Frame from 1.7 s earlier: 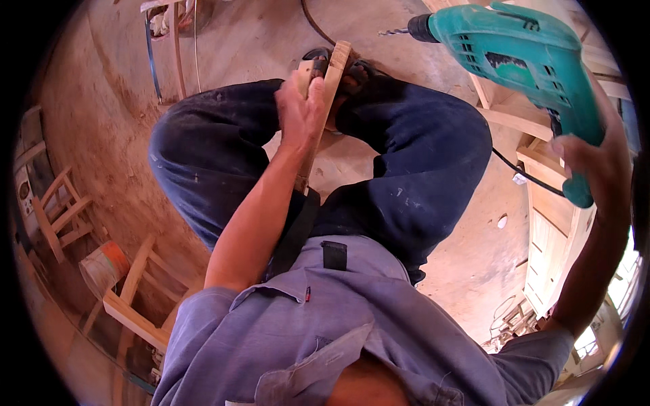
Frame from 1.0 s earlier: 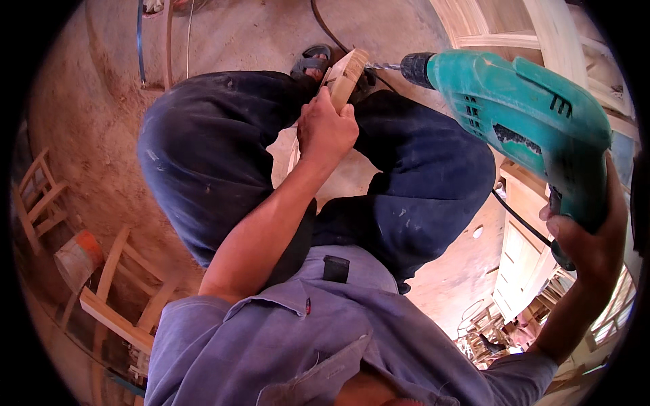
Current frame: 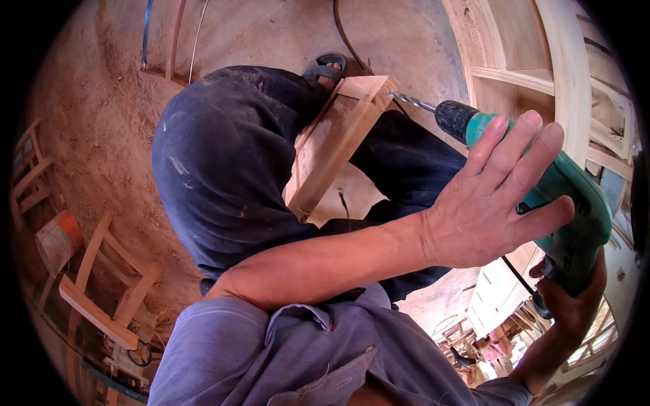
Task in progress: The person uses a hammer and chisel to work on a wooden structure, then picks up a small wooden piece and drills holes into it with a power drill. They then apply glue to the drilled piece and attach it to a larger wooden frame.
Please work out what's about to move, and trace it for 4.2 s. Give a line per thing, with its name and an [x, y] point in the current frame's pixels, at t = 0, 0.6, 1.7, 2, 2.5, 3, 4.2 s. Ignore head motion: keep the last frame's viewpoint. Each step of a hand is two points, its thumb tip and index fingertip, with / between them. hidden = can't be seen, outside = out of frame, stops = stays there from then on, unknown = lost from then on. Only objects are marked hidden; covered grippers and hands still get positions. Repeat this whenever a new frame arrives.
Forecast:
teal corded power drill: [548, 183] [549, 189] [558, 163] [558, 163] [556, 163] [558, 160] [560, 166]
left hand: [527, 216]/[555, 205] [527, 222]/[556, 207] [558, 186]/[588, 136] [554, 181]/[587, 138] [554, 181]/[585, 139] [551, 177]/[584, 130] [544, 179]/[585, 125]
right hand: [547, 281]/[583, 219] [544, 287]/[578, 225] [559, 270]/[587, 190] [558, 275]/[585, 193] [559, 264]/[596, 189] [563, 260]/[600, 185] [564, 265]/[583, 190]

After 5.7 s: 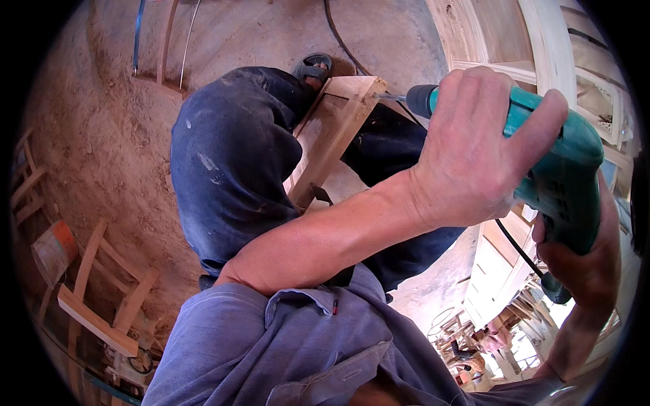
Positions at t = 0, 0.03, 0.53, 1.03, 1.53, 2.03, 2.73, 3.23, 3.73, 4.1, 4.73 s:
teal corded power drill: [536, 147] [536, 148] [533, 144] [536, 148] [536, 149] [537, 144] [536, 144] [530, 143] [528, 144] [541, 162] [552, 211]
wooden cabinet door panel: [327, 136] [327, 136] [327, 136] [327, 136] [327, 136] [327, 136] [327, 136] [327, 136] [327, 136] [327, 136] [347, 122]
left hand: [522, 157]/[556, 104] [522, 157]/[556, 104] [521, 157]/[553, 102] [526, 158]/[553, 109] [524, 159]/[551, 110] [524, 159]/[551, 105] [522, 160]/[549, 104] [517, 154]/[543, 104] [516, 156]/[538, 100] [528, 179]/[558, 125] [356, 146]/[344, 103]
right hand: [548, 235]/[568, 163] [549, 235]/[569, 163] [549, 239]/[562, 162] [550, 249]/[566, 164] [545, 244]/[583, 163] [550, 241]/[574, 157] [549, 243]/[575, 159] [543, 242]/[578, 160] [544, 236]/[573, 155] [556, 264]/[564, 174] [548, 261]/[538, 226]

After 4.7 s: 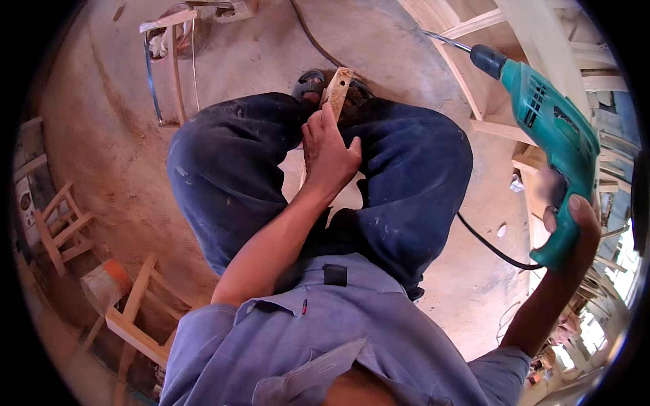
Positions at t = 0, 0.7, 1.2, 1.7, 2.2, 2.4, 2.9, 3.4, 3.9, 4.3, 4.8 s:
teal corded power drill: [548, 122] [436, 114] [424, 115] [419, 102] stops
wooden cabinet door panel: [330, 117] [328, 117] [331, 121] [338, 120] [292, 152] [296, 147] [323, 139] [321, 117] [330, 131] [329, 141] [338, 153]
narrow wooden strip with a hole: hidden hidden hidden hidden hidden hidden hidden [316, 135] [290, 137] [287, 122] [317, 134]
left hand: [352, 138]/[326, 102] [334, 136]/[314, 108] [333, 137]/[315, 108] [338, 126]/[321, 102] [269, 135]/[261, 121] [230, 133]/[224, 103] [269, 137]/[265, 134] [317, 156]/[307, 140] [287, 150]/[286, 153] [292, 140]/[289, 142] [324, 155]/[325, 151]
right hand: [577, 195]/[558, 162] [445, 148]/[433, 138] [425, 151]/[416, 144] [427, 170]/[424, 162] [463, 206]/[476, 187] [402, 117]/[414, 99] [364, 141]/[369, 130] [359, 141]/[369, 136] [332, 140]/[348, 132] [315, 137]/[330, 126] [346, 133]/[340, 125]

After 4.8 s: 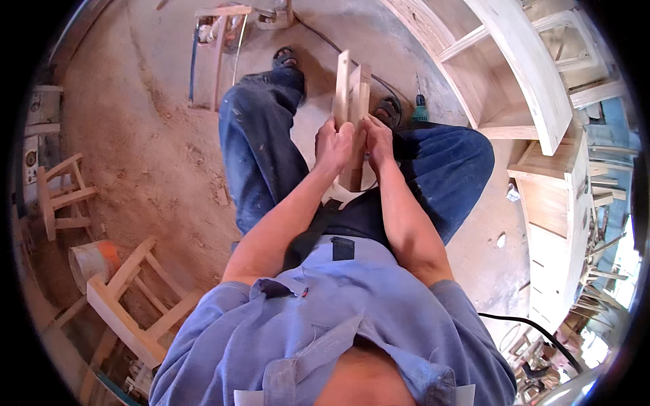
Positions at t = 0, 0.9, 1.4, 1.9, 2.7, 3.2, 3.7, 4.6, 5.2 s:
wooden cabinet door panel: [356, 127] [342, 110] [341, 110] [339, 103] stops
narrow wooden strip with a hole: [340, 110] [357, 116] [365, 111] stops
left hand: [345, 126]/[345, 127] [362, 126]/[341, 102] [372, 130]/[349, 104] [371, 128]/[350, 103] [374, 130]/[349, 102] stops
right hand: [362, 117]/[356, 112] [357, 105]/[373, 83] [367, 87]/[368, 72] [367, 85]/[367, 71] stops

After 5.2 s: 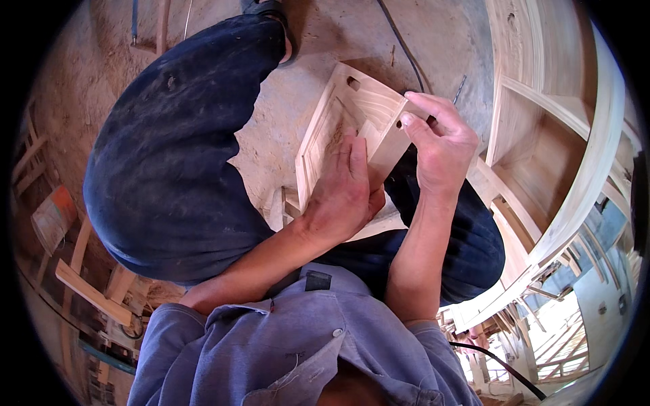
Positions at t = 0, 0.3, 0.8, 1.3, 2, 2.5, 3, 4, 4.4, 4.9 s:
wooden cabinet door panel: [333, 135] [335, 135] [334, 134] [342, 130] [349, 129] [346, 126] [340, 125] [335, 134] [339, 154] [333, 158]
narrow wooden strip with a hole: [382, 162] [382, 163] [379, 164] [376, 163] [365, 162] [366, 160] [369, 158] [364, 156] [344, 162] [342, 162]
left hand: [375, 191]/[356, 134] [375, 189]/[356, 133] [373, 190]/[354, 133] [371, 186]/[352, 127] [363, 182]/[348, 128] [361, 181]/[346, 127] [364, 182]/[347, 128] [361, 155]/[355, 117] [348, 146]/[339, 108] [343, 148]/[330, 110]
right hand: [405, 118]/[410, 95] [405, 118]/[410, 97] [405, 116]/[409, 96] [402, 113]/[404, 93] [393, 111]/[396, 92] [394, 112]/[398, 91] [398, 112]/[401, 93] [482, 176]/[506, 150] [448, 178]/[450, 175] [398, 143]/[370, 79]

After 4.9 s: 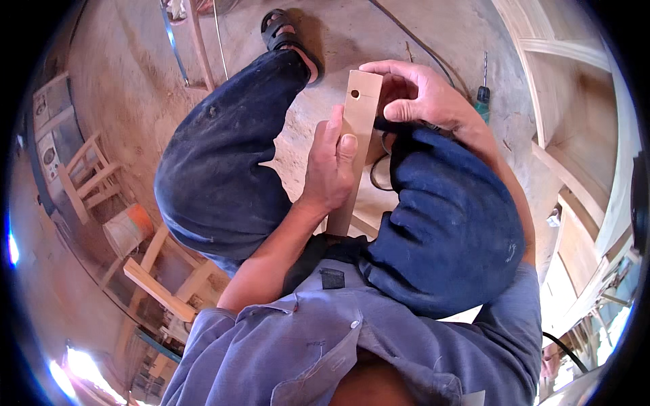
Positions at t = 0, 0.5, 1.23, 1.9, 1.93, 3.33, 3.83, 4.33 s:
wooden cabinet door panel: [343, 147] [339, 133] [328, 122] stops
narrow wooden strip with a hole: [352, 150] [355, 145] [360, 137] [361, 136] [361, 136] [358, 134] [362, 133] [364, 132]
right hand: [387, 118]/[363, 73] [368, 110]/[359, 73] [361, 106]/[363, 67] [361, 104]/[362, 65] [360, 104]/[362, 65] [364, 92]/[356, 66] [374, 88]/[347, 78] [373, 90]/[350, 78]

